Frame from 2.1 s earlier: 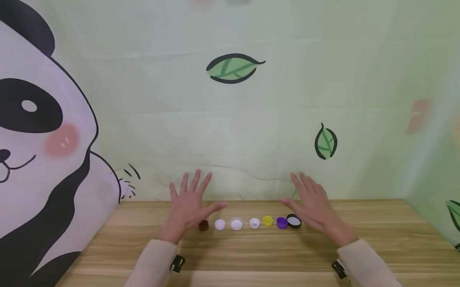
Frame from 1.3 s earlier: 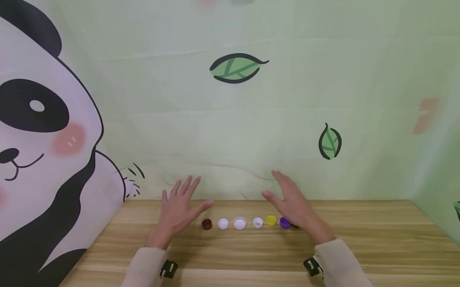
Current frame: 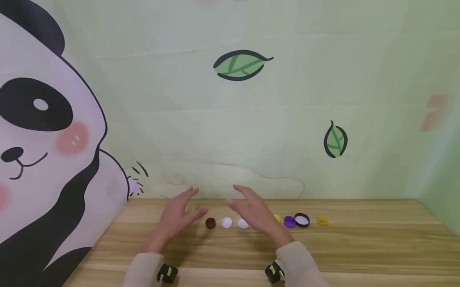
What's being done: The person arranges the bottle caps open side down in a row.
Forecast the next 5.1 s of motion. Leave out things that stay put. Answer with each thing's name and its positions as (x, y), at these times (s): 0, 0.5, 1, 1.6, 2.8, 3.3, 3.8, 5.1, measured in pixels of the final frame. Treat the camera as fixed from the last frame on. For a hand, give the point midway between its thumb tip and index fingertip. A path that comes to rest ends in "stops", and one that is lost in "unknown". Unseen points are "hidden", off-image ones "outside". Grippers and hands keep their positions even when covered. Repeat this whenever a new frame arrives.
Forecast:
dark red bottle cap: (211, 223) (211, 223) (211, 223) (211, 223) (211, 220) (209, 216) stops
left hand: (202, 194) (200, 197) (202, 202) (206, 207) (210, 215) (208, 210) (207, 209) (210, 211)
right hand: (229, 188) (221, 195) (211, 205) (211, 209) (210, 215) (210, 211) stops

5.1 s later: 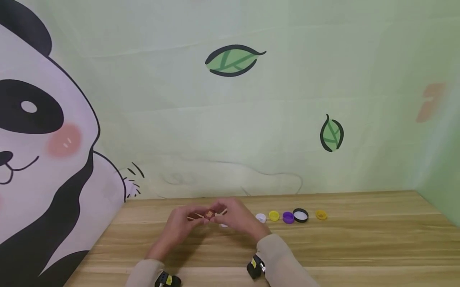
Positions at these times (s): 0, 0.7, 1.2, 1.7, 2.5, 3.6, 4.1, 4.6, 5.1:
dark red bottle cap: (209, 214) (208, 228) (207, 233) (207, 236) stops
white bottle cap with printed logo: hidden hidden hidden hidden hidden (225, 222) (225, 221) (224, 218) (220, 214)
left hand: (208, 210) (208, 223) (207, 227) (206, 230) (204, 226) (220, 206) stops
right hand: (209, 210) (209, 223) (208, 227) (209, 230) (208, 228) (223, 210) (223, 215) (222, 213) (222, 208)

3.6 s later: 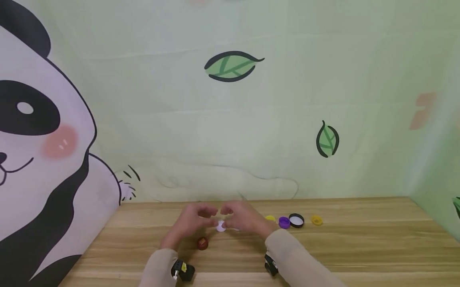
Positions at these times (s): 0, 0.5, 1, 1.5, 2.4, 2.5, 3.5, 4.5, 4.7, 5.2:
white bottle cap with printed logo: (221, 226) (221, 226) (220, 223) (216, 218) (219, 216) (218, 216) (224, 215) (220, 233) (221, 236) (220, 239)
left hand: (217, 211) (217, 216) (217, 216) (215, 214) (217, 209) (218, 209) (222, 210) (220, 228) (220, 229) (219, 232)
right hand: (219, 214) (219, 219) (218, 218) (218, 213) (218, 208) (218, 208) (222, 212) (220, 229) (221, 230) (220, 233)

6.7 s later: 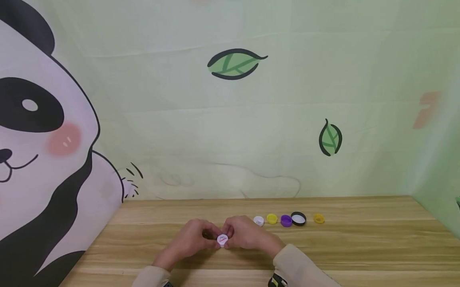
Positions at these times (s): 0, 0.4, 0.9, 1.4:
left hand: (220, 233) (223, 225) (233, 210) (232, 210)
right hand: (222, 234) (224, 226) (234, 211) (237, 211)

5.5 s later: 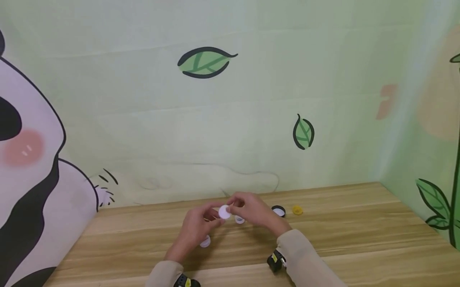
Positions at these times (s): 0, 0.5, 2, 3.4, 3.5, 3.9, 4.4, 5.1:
wide plain white bottle cap: (225, 212) (225, 214) (224, 233) (224, 236) stops
left hand: (222, 207) (224, 210) (222, 229) (221, 232) (221, 232) (223, 228) (225, 218) (233, 208)
right hand: (225, 202) (224, 210) (223, 228) (224, 230) (225, 230) (224, 229) (228, 215) (235, 204)

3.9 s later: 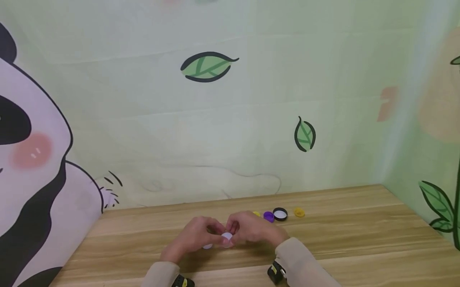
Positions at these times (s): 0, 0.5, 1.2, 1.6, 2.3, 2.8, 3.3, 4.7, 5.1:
left hand: (225, 230) (227, 219) (236, 210) (237, 212) (238, 213) (238, 214) (238, 210) (240, 207) (240, 207)
right hand: (226, 231) (230, 216) (237, 206) (239, 208) (241, 214) (240, 214) (239, 207) stops

